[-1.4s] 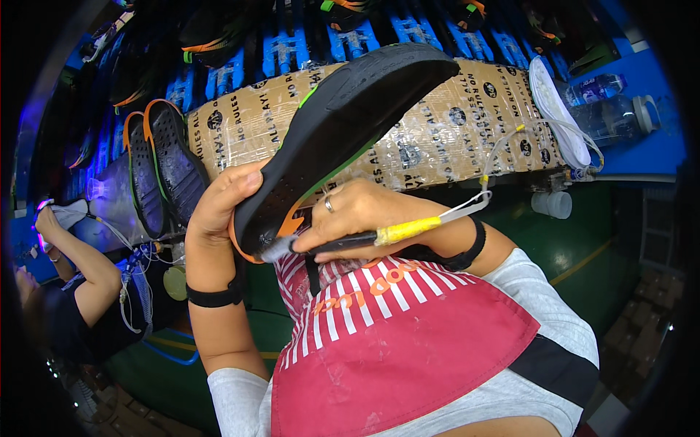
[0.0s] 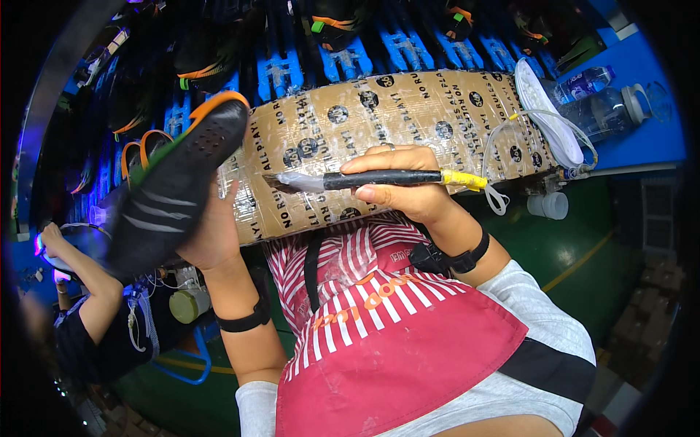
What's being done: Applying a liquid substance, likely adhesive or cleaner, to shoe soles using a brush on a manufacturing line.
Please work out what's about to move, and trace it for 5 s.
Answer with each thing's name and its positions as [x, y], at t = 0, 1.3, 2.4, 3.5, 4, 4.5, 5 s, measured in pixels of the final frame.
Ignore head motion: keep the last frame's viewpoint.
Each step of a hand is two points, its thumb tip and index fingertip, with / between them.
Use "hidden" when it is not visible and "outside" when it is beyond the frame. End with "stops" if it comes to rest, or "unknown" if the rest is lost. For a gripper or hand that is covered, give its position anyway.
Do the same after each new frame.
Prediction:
glue brush with black and yellow handle: [377, 178] [287, 176] [287, 208] [306, 270] [324, 262] [325, 274] [345, 272]
black sole with orange and green trim: [175, 186] [272, 195] [247, 183] [163, 193] [161, 168] [277, 162] [294, 189]
left hand: [170, 204]/[178, 165] [239, 246]/[307, 205] [224, 234]/[252, 179] [166, 247]/[197, 172] [145, 254]/[186, 175] [179, 207]/[237, 173] [231, 190]/[265, 175]
right hand: [360, 198]/[345, 170] [251, 184]/[247, 159] [258, 195]/[256, 177] [280, 288]/[260, 272] [302, 294]/[277, 282] [307, 286]/[288, 281] [327, 284]/[307, 286]

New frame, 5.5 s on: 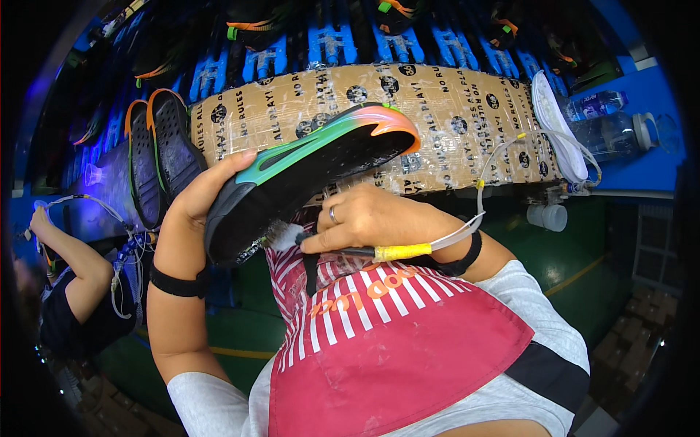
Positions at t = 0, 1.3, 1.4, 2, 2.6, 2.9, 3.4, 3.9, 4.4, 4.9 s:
glue brush with black and yellow handle: [350, 249] [360, 177] [364, 168] [374, 144] [406, 105] [412, 96] [423, 93] [402, 72] [447, 87] [490, 109]
black sole with orange and green trim: [301, 175] [280, 154] [275, 152] [221, 156] [219, 158] stops
left hand: [251, 153]/[276, 160] [233, 171]/[269, 149] [228, 170]/[262, 146] [192, 189]/[216, 154] [188, 229]/[210, 211] [118, 254]/[89, 232] unknown
right hand: [335, 245]/[310, 246] [330, 174]/[322, 158] [331, 172]/[325, 153] [346, 149]/[342, 127] [379, 101]/[379, 85] [386, 93]/[385, 76] [394, 92]/[395, 75] [377, 69]/[378, 55] [423, 77]/[422, 64] [472, 92]/[472, 79]

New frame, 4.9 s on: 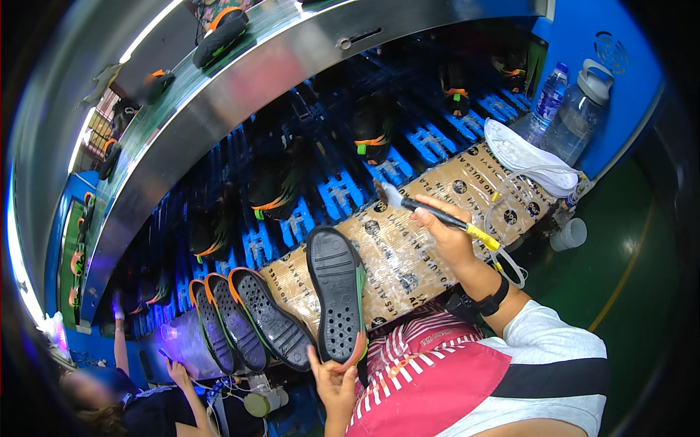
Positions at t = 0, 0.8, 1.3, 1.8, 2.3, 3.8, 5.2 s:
glue brush with black and yellow handle: [441, 215] [444, 241] [353, 316] [338, 333] [343, 379] [360, 378] [376, 376]
black sole with orange and green trim: [337, 295] [337, 292] [320, 311] [312, 318] [293, 306] [223, 332] [336, 314]
left hand: [354, 370]/[342, 367] [326, 318]/[359, 293] [318, 332]/[341, 301] [309, 339]/[332, 309] [300, 340]/[326, 313] [238, 368]/[264, 320] [307, 327]/[323, 315]
right hand: [419, 213]/[417, 198] [422, 246]/[414, 232] [332, 312]/[327, 299] [319, 325]/[309, 314] [328, 365]/[315, 358] [347, 400]/[326, 395] [361, 375]/[344, 378]

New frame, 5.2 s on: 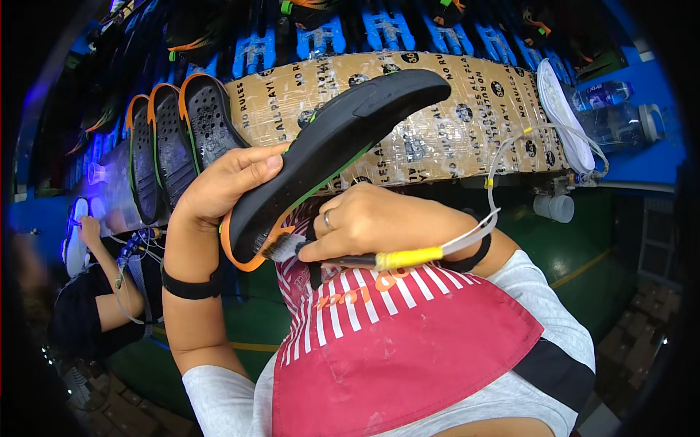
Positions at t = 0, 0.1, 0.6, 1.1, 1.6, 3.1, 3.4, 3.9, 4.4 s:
glue brush with black and yellow handle: [355, 260] [355, 251] [363, 233] [428, 121] [417, 126] [329, 115] [316, 120] [311, 166] [307, 194]
black sole with orange and green trim: [323, 153] [321, 154] [307, 140] [270, 132] [299, 153] [279, 155] [274, 156] [256, 144] [223, 133]
left hand: [278, 159]/[301, 151] [282, 159]/[303, 154] [258, 148]/[286, 144] [190, 146]/[258, 93] [258, 156]/[317, 127] [262, 216]/[291, 197] [266, 194]/[296, 175] [260, 165]/[290, 138] [225, 160]/[254, 114]
right hand: [335, 253]/[309, 253] [333, 247]/[305, 242] [338, 252]/[316, 242] [409, 131]/[398, 101] [377, 128]/[369, 105] [290, 99]/[300, 72] [267, 134]/[262, 113] [272, 173]/[272, 147] [265, 198]/[255, 170]

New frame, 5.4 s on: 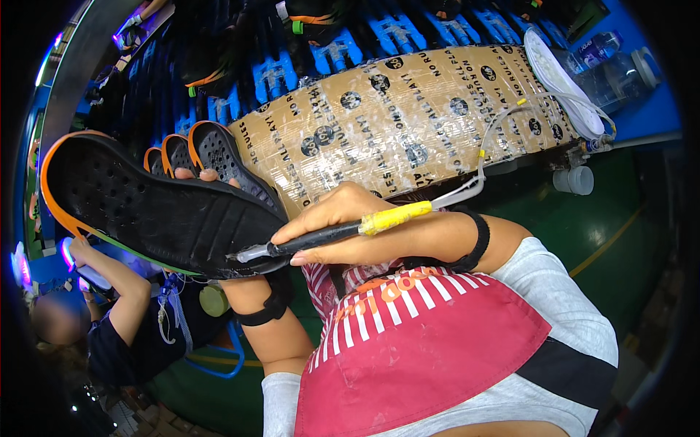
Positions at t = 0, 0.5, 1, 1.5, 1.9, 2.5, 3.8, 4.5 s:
glue brush with black and yellow handle: [328, 234] [340, 256] [361, 259] [358, 262] [368, 272] [370, 259] [426, 111] [437, 108]
black sole with orange and green trim: [164, 213] [156, 191] [239, 158] [308, 182] [306, 204] [294, 206] [293, 155] [192, 131]
left hand: [162, 259]/[173, 171] [154, 255]/[218, 163] [174, 202]/[240, 151] [250, 176]/[287, 169] [267, 185]/[294, 181] [256, 196]/[272, 178] [249, 195]/[295, 158] [147, 286]/[128, 216]
right hand: [302, 265]/[284, 246] [320, 286]/[301, 270] [348, 288]/[323, 283] [338, 276]/[318, 275] [353, 269]/[327, 272] [359, 253]/[334, 258] [397, 113]/[393, 92] [408, 106]/[404, 89]

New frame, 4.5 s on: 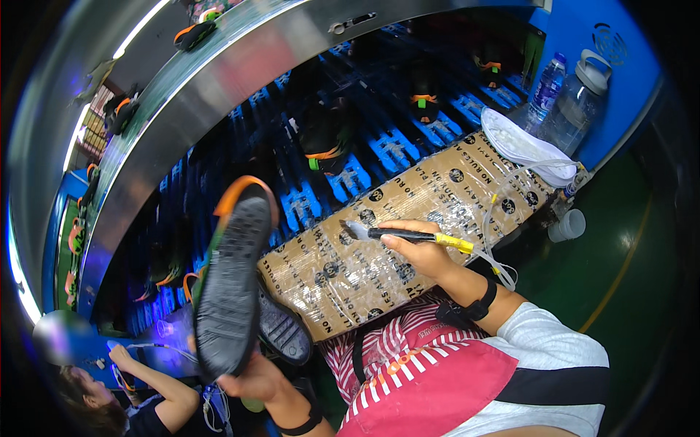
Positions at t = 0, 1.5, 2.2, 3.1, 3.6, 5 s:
glue brush with black and yellow handle: [408, 235] [392, 198] [321, 284] [295, 324] [296, 332] [370, 233]
black sole with orange and green trim: [278, 323] [278, 323] [278, 323] [256, 319] [256, 319] [233, 318]
left hand: [211, 379]/[189, 333] [310, 370]/[332, 348] [307, 369]/[299, 354] [312, 372]/[299, 343] [311, 366]/[297, 344] [262, 344]/[225, 358]
right hand: [384, 241]/[380, 226] [375, 196]/[367, 194] [302, 299]/[293, 288] [290, 354]/[290, 345] [291, 344]/[287, 336] [349, 240]/[346, 226]

